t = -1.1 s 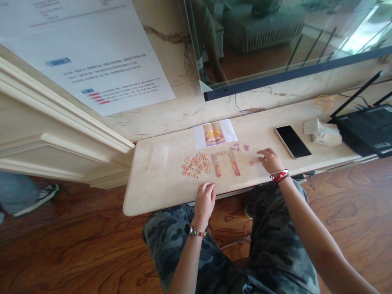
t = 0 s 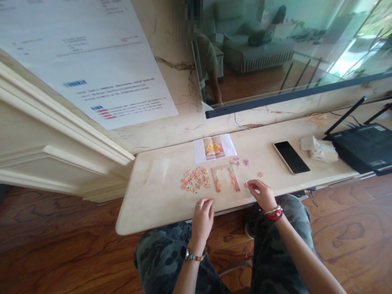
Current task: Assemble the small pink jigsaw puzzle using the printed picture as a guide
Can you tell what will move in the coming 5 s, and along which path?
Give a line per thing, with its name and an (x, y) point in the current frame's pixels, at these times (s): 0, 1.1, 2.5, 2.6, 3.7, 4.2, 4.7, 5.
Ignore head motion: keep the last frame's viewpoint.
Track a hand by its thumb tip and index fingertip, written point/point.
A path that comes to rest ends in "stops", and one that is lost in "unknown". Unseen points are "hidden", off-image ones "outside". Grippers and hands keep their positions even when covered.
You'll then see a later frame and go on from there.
small pink puzzle piece: (246, 185) (220, 195) (246, 184) (248, 182) hidden (248, 182) stops
left hand: (211, 207)/(214, 201) (213, 207)/(217, 201) (212, 208)/(216, 200) (213, 207)/(218, 199) (227, 191)/(239, 185) (228, 192)/(239, 186) (229, 191)/(240, 182) (215, 194)/(222, 184)
right hand: (250, 188)/(247, 185) (224, 196)/(219, 195) (249, 187)/(246, 184) (252, 184)/(249, 181) (239, 192)/(235, 189) (243, 197)/(239, 196) (241, 194)/(240, 193) (238, 196)/(239, 194)

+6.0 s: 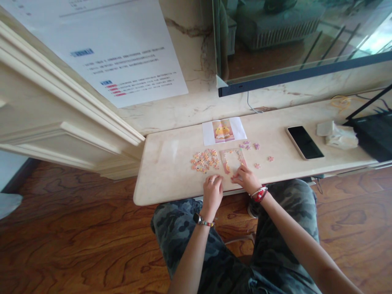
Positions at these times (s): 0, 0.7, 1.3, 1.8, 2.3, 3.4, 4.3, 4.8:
left hand: (220, 184)/(225, 179) (220, 184)/(225, 179) (220, 184)/(225, 178) (230, 179)/(235, 172) (237, 176)/(243, 171) (237, 176)/(247, 167) (241, 179)/(247, 170) (241, 178)/(248, 171)
right hand: (233, 180)/(235, 178) (229, 176)/(230, 176) (229, 176)/(230, 175) (251, 171)/(246, 167) (251, 173)/(249, 174) (248, 172)/(246, 173) stops

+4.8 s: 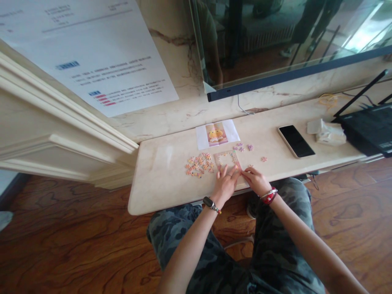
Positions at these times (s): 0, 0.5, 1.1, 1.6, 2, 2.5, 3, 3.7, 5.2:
left hand: (236, 180)/(242, 173) (238, 176)/(240, 173) (218, 181)/(221, 173) (212, 178)/(213, 169) stops
right hand: (244, 176)/(239, 174) (265, 163)/(265, 158) (264, 165)/(264, 161) stops

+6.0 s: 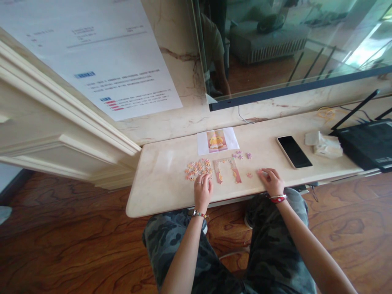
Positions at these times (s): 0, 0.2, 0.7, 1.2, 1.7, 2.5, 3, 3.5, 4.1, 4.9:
small pink puzzle piece: hidden hidden hidden hidden (243, 156) (235, 149) (234, 154) (246, 178) (251, 168) (236, 150)
left hand: (210, 182)/(211, 175) (210, 182)/(212, 175) (210, 182)/(211, 175) (210, 182)/(211, 175) (212, 169)/(213, 161) (209, 161)/(210, 154) (209, 164)/(210, 157) (219, 189)/(221, 181) (223, 182)/(228, 177) (211, 162)/(214, 154)
right hand: (260, 174)/(262, 171) (261, 174)/(262, 170) (261, 175)/(262, 171) (261, 175)/(261, 171) (245, 161)/(244, 157) (236, 151)/(236, 148) (237, 156)/(237, 153) (248, 182)/(247, 178) (253, 172)/(251, 169) (238, 152)/(236, 151)

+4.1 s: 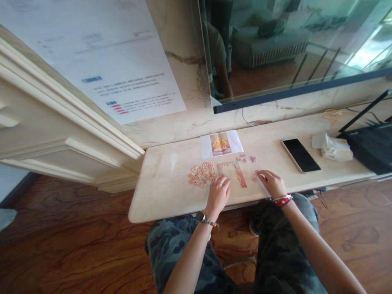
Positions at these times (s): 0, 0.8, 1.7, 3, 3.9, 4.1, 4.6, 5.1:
small pink puzzle piece: (257, 172) (241, 154) (248, 180) (260, 173) stops
pink puzzle edge piece: (244, 185) (244, 185) (244, 185) (245, 184) (247, 195) (239, 194) (227, 190) (224, 189)
left hand: (228, 188)/(233, 182) (215, 166)/(218, 158) (221, 199)/(223, 190) (235, 186)/(247, 184) (224, 182)/(234, 177) (209, 193)/(216, 186) (214, 197)/(221, 189) (217, 199)/(225, 191)
right hand: (259, 177)/(256, 174) (243, 157)/(241, 155) (251, 183)/(249, 181) (249, 189)/(245, 187) (252, 201)/(247, 198) (243, 200)/(238, 197) (230, 195)/(226, 193) (228, 193)/(227, 193)

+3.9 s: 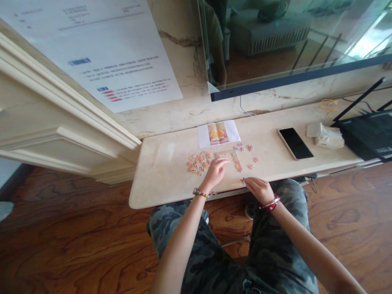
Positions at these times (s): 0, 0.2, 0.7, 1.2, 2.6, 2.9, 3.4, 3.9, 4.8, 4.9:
pink puzzle edge piece: (243, 180) (236, 179) (224, 175) (221, 174) (222, 173) (224, 174) (229, 176) (222, 175) stops
left hand: (221, 168)/(231, 163) (207, 178)/(213, 173) (212, 182)/(218, 175) (215, 184)/(222, 176) (211, 178)/(224, 174) (214, 177)/(224, 175) (214, 177)/(220, 174) (213, 182)/(217, 177) (217, 184)/(223, 177) (217, 184)/(223, 177)
right hand: (247, 185)/(243, 182) (239, 185)/(235, 182) (227, 181)/(223, 179) (225, 179)/(224, 179) (226, 178)/(225, 178) (234, 177)/(233, 172) (231, 177)/(234, 176) (224, 178)/(224, 178) stops

